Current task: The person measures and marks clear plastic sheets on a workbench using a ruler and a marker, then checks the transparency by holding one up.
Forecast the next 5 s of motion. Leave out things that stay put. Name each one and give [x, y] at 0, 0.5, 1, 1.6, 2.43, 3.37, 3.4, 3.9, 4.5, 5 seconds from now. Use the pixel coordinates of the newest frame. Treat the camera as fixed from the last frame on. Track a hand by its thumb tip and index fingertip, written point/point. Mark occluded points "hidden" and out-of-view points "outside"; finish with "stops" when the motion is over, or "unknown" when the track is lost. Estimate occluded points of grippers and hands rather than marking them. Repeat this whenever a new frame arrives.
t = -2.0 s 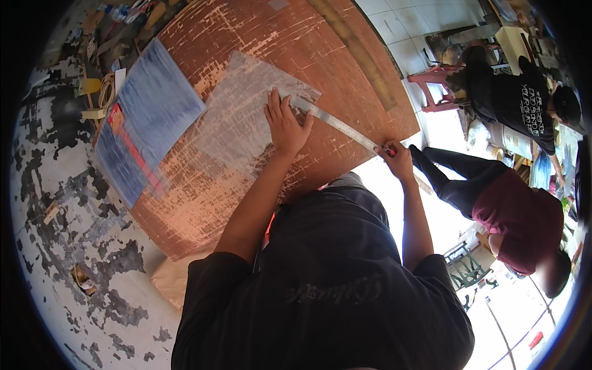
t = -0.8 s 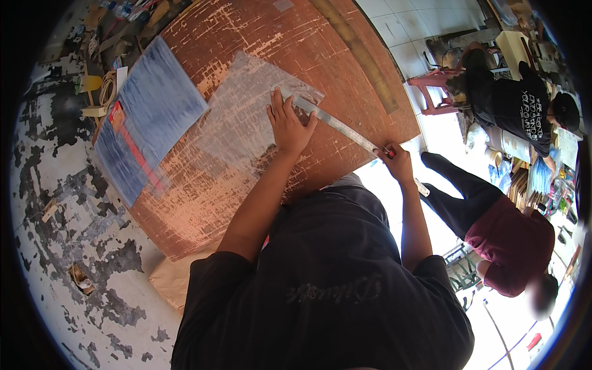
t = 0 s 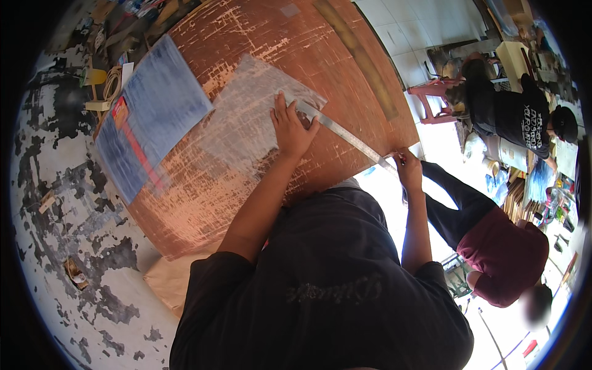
clear plastic sheet: [259, 114] [259, 114] [259, 114] [259, 114] [259, 114] [259, 114] [259, 114] [259, 114] [258, 116] [275, 99]
long steel ruler: [364, 148] [356, 142] [351, 138] [350, 137] [350, 136] [349, 136] [349, 136] [351, 137] [349, 143] [356, 145]
red utility knife: [401, 159] [325, 75] [305, 52] [304, 51] [302, 50] [298, 50] [298, 50] [335, 53] [358, 147] [365, 146]
left hand: [316, 118]/[295, 101] [318, 116]/[296, 100] [316, 116]/[298, 102] [310, 114]/[297, 100] [316, 115]/[295, 99] [318, 116]/[296, 98] [318, 116]/[296, 99] [319, 116]/[299, 99] [265, 150]/[246, 132] [285, 130]/[261, 114]
right hand: [394, 155]/[397, 152] [313, 88]/[307, 78] [299, 78]/[285, 77] [297, 76]/[284, 77] [298, 76]/[285, 78] [294, 80]/[287, 81] [294, 80]/[286, 81] [308, 78]/[306, 66] [353, 152]/[355, 140] [359, 148]/[361, 141]

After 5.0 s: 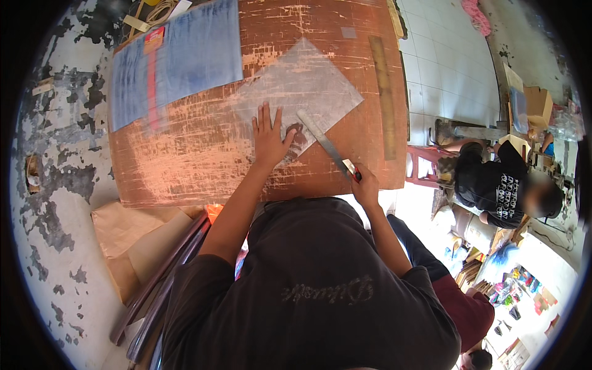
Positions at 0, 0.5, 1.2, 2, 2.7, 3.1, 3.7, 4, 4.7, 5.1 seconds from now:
long steel ruler: [349, 170] [344, 173] [334, 174] [334, 176] [335, 176] [335, 177] [333, 178] [333, 179] [327, 174] [329, 176]
red utility knife: [356, 174] [352, 175] [336, 182] [332, 181] [333, 181] [335, 181] [342, 169] [336, 123] [305, 88] [297, 85]
left hand: [294, 130]/[280, 107] [294, 140]/[286, 117] [296, 163]/[298, 142] unknown
right hand: [350, 174]/[354, 168] [346, 175]/[349, 165] [333, 186]/[336, 170] [331, 184]/[332, 168] [332, 184]/[331, 167] [334, 184]/[332, 168] [333, 173]/[337, 162] [309, 131]/[307, 125] [293, 114]/[283, 111] [288, 118]/[282, 114]

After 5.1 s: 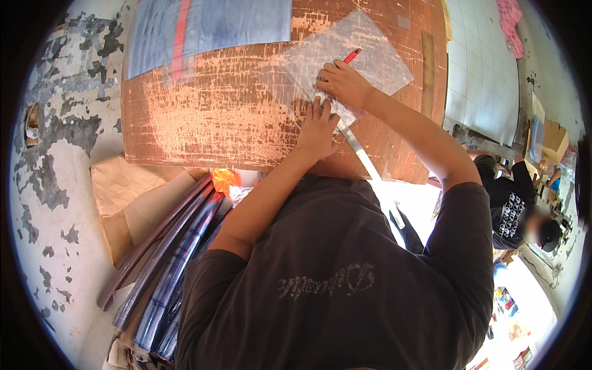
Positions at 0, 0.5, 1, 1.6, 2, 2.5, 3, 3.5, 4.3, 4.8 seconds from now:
clear plastic sheet: [346, 67] [346, 67] [346, 67] [341, 76] [350, 82] [350, 82] [350, 82] [355, 90] [362, 95] [362, 90]
long steel ruler: [364, 159] [364, 158] [361, 154] [373, 153] [343, 54] [186, 80] [198, 65] stops
wide brown straightedge: [428, 91] [428, 91] [428, 91] [428, 91] [428, 91] [426, 86] [423, 94] [428, 102] [347, 94] [356, 93]
red utility knife: [346, 61] [348, 59] [379, 99] [373, 157] [369, 16] [428, 125] [426, 131] [432, 138] [356, 146] [359, 162]
left hand: [335, 142]/[334, 117] [334, 142]/[335, 117] [331, 143]/[334, 116] [297, 83]/[286, 67] [326, 101]/[325, 84] [192, 83]/[186, 89] [283, 78]/[269, 62] [306, 114]/[298, 99] [334, 83]/[330, 61] [345, 78]/[346, 56]
right hand: [330, 91]/[324, 86] [333, 90]/[325, 86] [356, 105]/[364, 93] [371, 156]/[374, 151] [343, 10]/[353, 15] [419, 122]/[435, 122] [413, 129]/[425, 133] [423, 133]/[426, 138] [346, 143]/[355, 136] [350, 157]/[370, 144]

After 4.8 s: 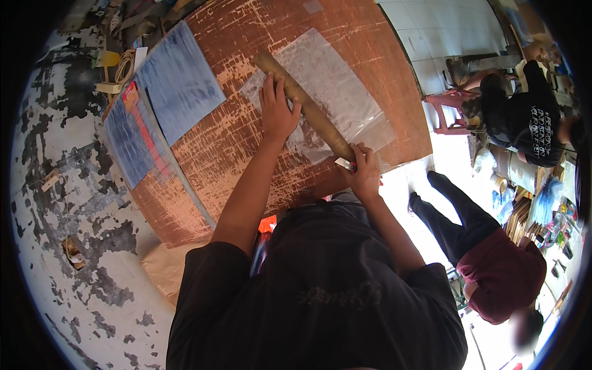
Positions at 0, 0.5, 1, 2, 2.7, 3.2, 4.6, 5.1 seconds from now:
red utility knife: [352, 166] [354, 168] [354, 167] [357, 165] [358, 164] [353, 141] [200, 143] [193, 149]
left hand: [295, 97]/[282, 77] [300, 100]/[284, 76] [310, 116]/[283, 75] [312, 119]/[283, 74] unknown
right hand: [341, 166]/[353, 145] [343, 167]/[354, 147] [345, 167]/[354, 148] [344, 167]/[355, 148] [346, 166]/[356, 147] [332, 144]/[344, 126] [172, 163]/[180, 150] [171, 158]/[173, 154]

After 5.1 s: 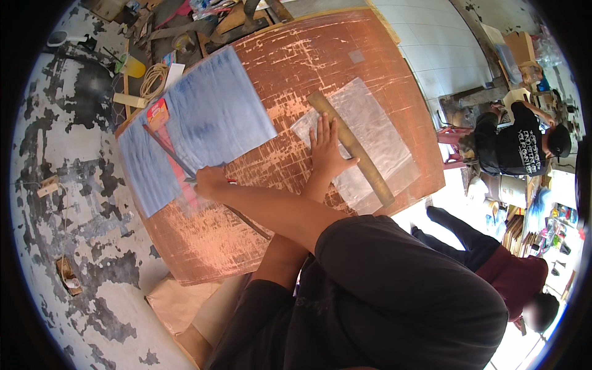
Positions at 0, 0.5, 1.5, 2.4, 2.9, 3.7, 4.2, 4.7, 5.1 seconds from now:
long steel ruler: [203, 184] [258, 98] [406, 156] [429, 135] [414, 125] [379, 94] stops
wide brown straightedge: [352, 144] [380, 197] [347, 150] [343, 154] stops
red utility knife: [225, 180] [214, 43] [400, 165] [428, 137] [417, 129] [376, 97] [375, 95] stops
left hand: [357, 160]/[333, 117] [351, 159]/[332, 119] [346, 163]/[331, 117] [343, 172]/[336, 122] stops
right hand: [200, 186]/[202, 182] [199, 60]/[201, 65] [395, 161]/[402, 161] [418, 132]/[425, 132] [408, 128]/[412, 119] [365, 98]/[380, 98] [363, 98]/[374, 96] [366, 98]/[371, 91] [368, 98]/[375, 97]

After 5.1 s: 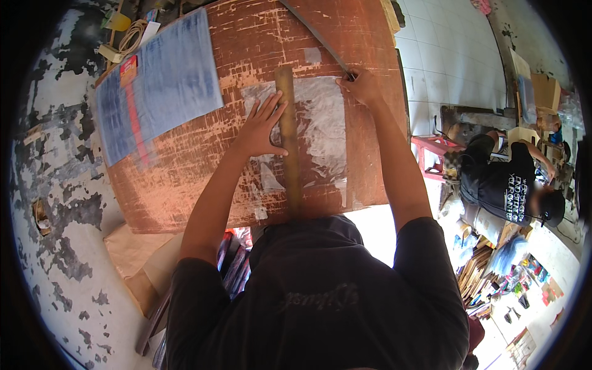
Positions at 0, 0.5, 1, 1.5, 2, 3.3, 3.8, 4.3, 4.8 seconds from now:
clear plastic sheet: [297, 137] [297, 137] [297, 137] [301, 140] [286, 139] [285, 138] [282, 140] [291, 146] [336, 151]
wide brown straightedge: [290, 139] [291, 140] [291, 141] [325, 148] [308, 146] [311, 135] [322, 131] [351, 120] [379, 197]
red utility knife: [352, 77] [352, 76] [350, 75] [347, 74] [360, 71] hidden hidden [375, 164] [459, 78]
right hand: [337, 81]/[347, 81] [337, 80]/[346, 81] [337, 80]/[345, 79] [334, 78]/[340, 75] [352, 75]/[359, 65] [309, 195]/[324, 175] [329, 189]/[346, 170] [355, 169]/[371, 158] [440, 27]/[433, 8]

